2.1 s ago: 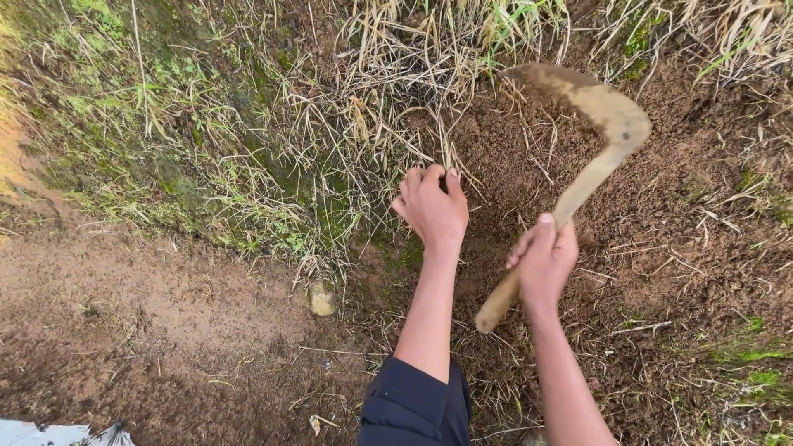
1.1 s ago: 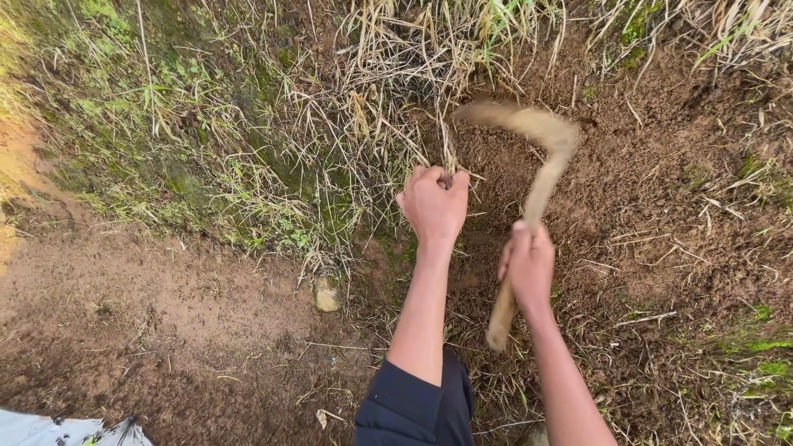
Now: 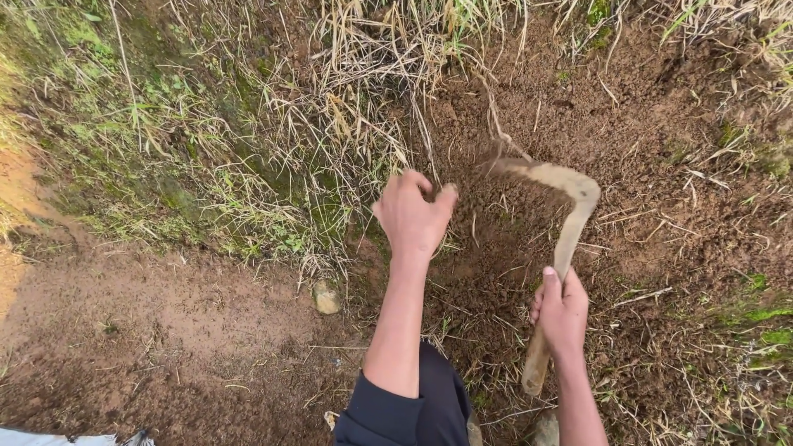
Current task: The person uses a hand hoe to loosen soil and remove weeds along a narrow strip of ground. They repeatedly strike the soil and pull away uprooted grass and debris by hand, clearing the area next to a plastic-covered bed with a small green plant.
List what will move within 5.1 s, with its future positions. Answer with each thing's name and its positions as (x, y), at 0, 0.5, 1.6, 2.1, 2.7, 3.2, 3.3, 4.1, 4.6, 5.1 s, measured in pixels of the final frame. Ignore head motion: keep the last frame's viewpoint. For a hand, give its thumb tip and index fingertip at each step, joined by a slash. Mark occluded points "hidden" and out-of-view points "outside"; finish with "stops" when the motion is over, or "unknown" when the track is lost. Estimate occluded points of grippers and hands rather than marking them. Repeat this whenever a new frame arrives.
hand sickle with wooden handle: (569, 239) (611, 260) (611, 136) (545, 170) (538, 175) (557, 255) (580, 239) (548, 169) (543, 183) (525, 175)
left hand: (450, 193)/(435, 195) (518, 100)/(485, 112) (464, 133)/(455, 148) (466, 120)/(442, 100) (460, 101)/(465, 102) (440, 140)/(437, 144) (447, 135)/(432, 148) (462, 101)/(461, 110) (458, 103)/(459, 115) (447, 111)/(442, 125)
right hand: (549, 274)/(536, 276) (587, 291)/(578, 302) (576, 159)/(564, 157) (532, 195)/(523, 206) (523, 204)/(512, 209) (539, 282)/(528, 294) (557, 264)/(543, 273) (528, 206)/(518, 201) (526, 218)/(514, 222) (510, 204)/(497, 207)

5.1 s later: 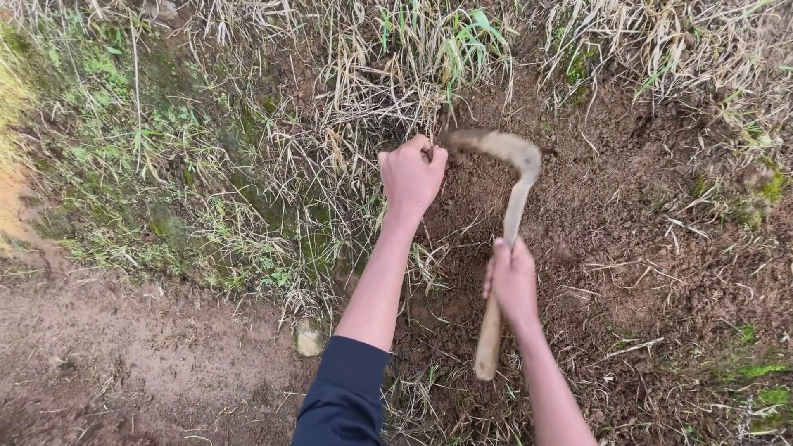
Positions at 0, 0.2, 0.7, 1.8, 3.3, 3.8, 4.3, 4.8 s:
hand sickle with wooden handle: (514, 216) (513, 231) (503, 306) (486, 264) (463, 245) (467, 260) (480, 277) (516, 267)
bunch of long dry grass stems: hidden hidden hidden (375, 220) (363, 217) (350, 222) (357, 223) (371, 228)
left hand: (440, 152)/(435, 165) (436, 154)/(432, 163) (439, 159)/(436, 167) (372, 244)/(378, 247) (368, 239)/(375, 245) (359, 245)/(367, 250) (362, 243)/(369, 249) (388, 242)/(384, 251)
right hand: (500, 244)/(487, 247) (498, 263)/(487, 266) (492, 338)/(484, 346) (479, 291)/(466, 307) (458, 267)/(449, 285) (463, 284)/(453, 299) (473, 304)/(464, 320) (504, 298)/(489, 308)

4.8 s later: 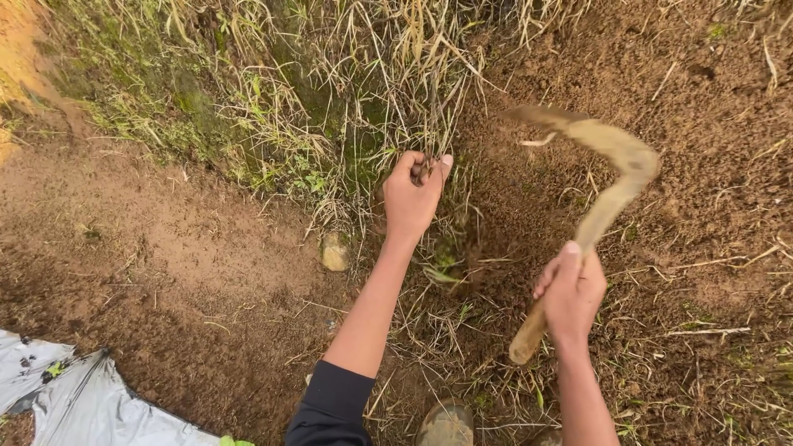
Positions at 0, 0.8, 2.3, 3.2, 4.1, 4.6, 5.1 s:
hand sickle with wooden handle: (600, 217) (556, 244) (528, 277) (522, 211) (513, 262) (507, 275) (587, 207)
bunch of long dry grass stems: (430, 140) (415, 135) (414, 135) (405, 130) (401, 136) (407, 147) (406, 149)
left hand: (448, 161)/(439, 172) (423, 159)/(428, 164) (423, 159)/(426, 166) (413, 155)/(418, 162) (407, 156)/(410, 162) (423, 170)/(411, 168) (407, 171)/(403, 169)
right hand: (572, 250)/(552, 258) (538, 275)/(521, 290) (521, 299)/(510, 318) (506, 238)/(492, 252) (504, 287)/(492, 299) (499, 300)/(493, 314) (555, 229)/(536, 239)

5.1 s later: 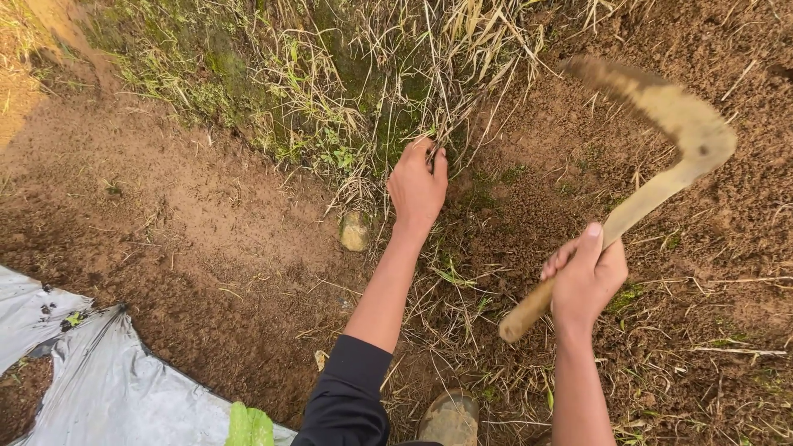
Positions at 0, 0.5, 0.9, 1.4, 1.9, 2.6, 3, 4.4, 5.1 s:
hand sickle with wooden handle: (633, 208) (580, 195) (524, 207) (524, 215) (517, 239) (590, 222) (577, 198) (527, 276) (579, 267)
bunch of long dry grass stems: (442, 131) (435, 208) hidden hidden hidden hidden hidden hidden hidden
left hand: (441, 154)/(436, 151) (414, 243)/(416, 240) (440, 178)/(405, 138) (421, 150)/(420, 161) (420, 153)/(417, 169) (438, 174)/(427, 170) (456, 143)/(436, 146) (416, 217)/(412, 226) (433, 213)/(426, 220)
right hand: (594, 228)/(572, 237) (551, 224)/(531, 231) (509, 234)/(496, 250) (506, 245)/(494, 246) (506, 267)/(493, 272) (554, 251)/(535, 257) (545, 219)/(526, 230) (521, 312)/(525, 317) (574, 290)/(569, 302)

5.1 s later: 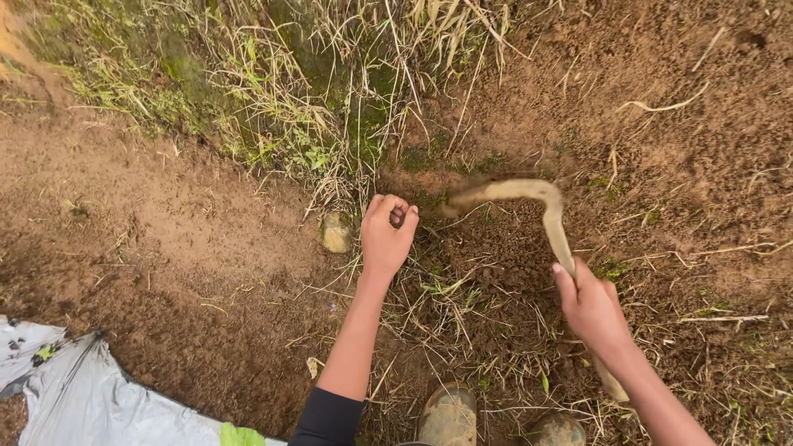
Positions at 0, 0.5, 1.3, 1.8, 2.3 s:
hand sickle with wooden handle: (561, 251) (605, 257) (724, 254) outside outside
left hand: (412, 211)/(405, 217) (453, 203)/(450, 202) (535, 193)/(530, 194) (628, 151)/(620, 152) (778, 163)/(761, 166)
right hand: (558, 276)/(555, 287) (619, 295)/(608, 305) (695, 283)/(676, 304) outside outside

